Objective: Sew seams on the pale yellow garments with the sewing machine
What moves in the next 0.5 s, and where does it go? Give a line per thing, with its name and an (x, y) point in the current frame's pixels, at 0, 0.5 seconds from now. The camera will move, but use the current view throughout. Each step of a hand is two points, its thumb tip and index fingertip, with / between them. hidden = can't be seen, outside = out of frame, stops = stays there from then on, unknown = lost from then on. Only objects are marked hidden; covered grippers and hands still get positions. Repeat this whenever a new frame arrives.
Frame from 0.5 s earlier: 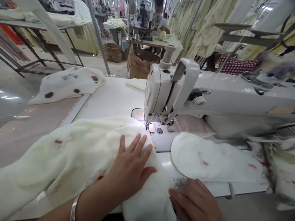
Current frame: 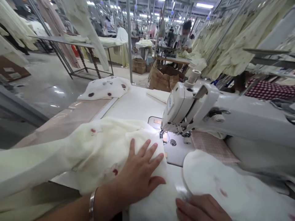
pale yellow printed fleece garment: (106, 160) (114, 138)
left hand: (165, 179)/(165, 155) (158, 145)/(158, 132)

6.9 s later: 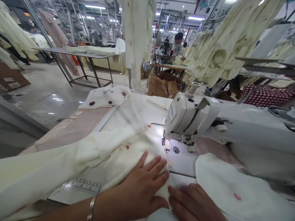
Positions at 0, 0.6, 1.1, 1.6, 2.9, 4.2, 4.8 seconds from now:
pale yellow printed fleece garment: (113, 153) (111, 139) (101, 130) (92, 170) (72, 218) (95, 170) (101, 167)
left hand: (169, 203)/(170, 174) (161, 158)/(161, 149) (160, 144)/(158, 137) (153, 166)/(149, 164) (163, 214)/outside (154, 143)/(155, 145) (163, 176)/(161, 157)
right hand: (179, 203)/(171, 200) (170, 161)/(165, 160) (168, 156)/(162, 153) outside/(173, 219) outside/(173, 210) (176, 194)/(165, 184) (171, 162)/(164, 162)

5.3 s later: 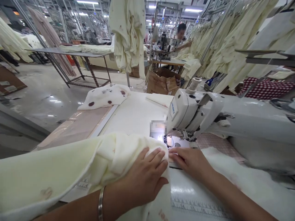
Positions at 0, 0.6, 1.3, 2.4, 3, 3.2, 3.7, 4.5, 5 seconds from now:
pale yellow printed fleece garment: (108, 165) (108, 151) (108, 149) (113, 141) (107, 127) (109, 136) (106, 147) stops
left hand: (168, 179)/(168, 164) (168, 167)/(169, 146) (167, 166)/(170, 145) (163, 140)/(161, 142) (161, 126)/(163, 121) (158, 130)/(162, 127) (155, 155)/(159, 156) (160, 171)/(159, 168) (161, 159)/(162, 155)
right hand: (171, 153)/(170, 153) (178, 143)/(176, 145) (180, 140)/(179, 143) (171, 159)/(165, 157) (180, 145)/(179, 148) (175, 156)/(170, 152) (174, 162)/(168, 161) (170, 168)/(169, 171) (170, 165)/(167, 167)

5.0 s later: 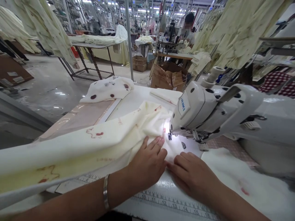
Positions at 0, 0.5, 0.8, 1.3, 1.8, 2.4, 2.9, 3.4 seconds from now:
pale yellow printed fleece garment: (106, 144) (106, 138) (107, 138) (107, 136) (106, 139) (107, 138) (107, 136) (115, 150)
left hand: (164, 158)/(165, 154) (168, 147)/(169, 139) (169, 147)/(169, 139) (168, 145)/(169, 134) (168, 148)/(169, 139) (167, 149)/(164, 152) (169, 137)/(164, 141) (166, 158)/(165, 158)
right hand: (174, 166)/(170, 167) (178, 151)/(176, 147) (182, 153)/(182, 153) (173, 154)/(170, 152) (177, 156)/(172, 152) (185, 142)/(180, 145) (181, 144)/(179, 141) (175, 165)/(166, 160)

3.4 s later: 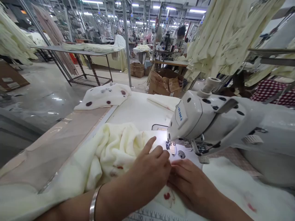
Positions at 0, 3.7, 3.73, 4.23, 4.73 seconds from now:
pale yellow printed fleece garment: (108, 163) (65, 213) (65, 213) (63, 219) (54, 215)
rounded pale fleece pocket piece: (249, 193) (249, 193) (249, 193) (278, 216) (179, 200)
left hand: (164, 171)/(163, 171) (180, 197)/(170, 162) (179, 198)/(171, 162) (190, 197)/(178, 167) (159, 191)/(155, 188)

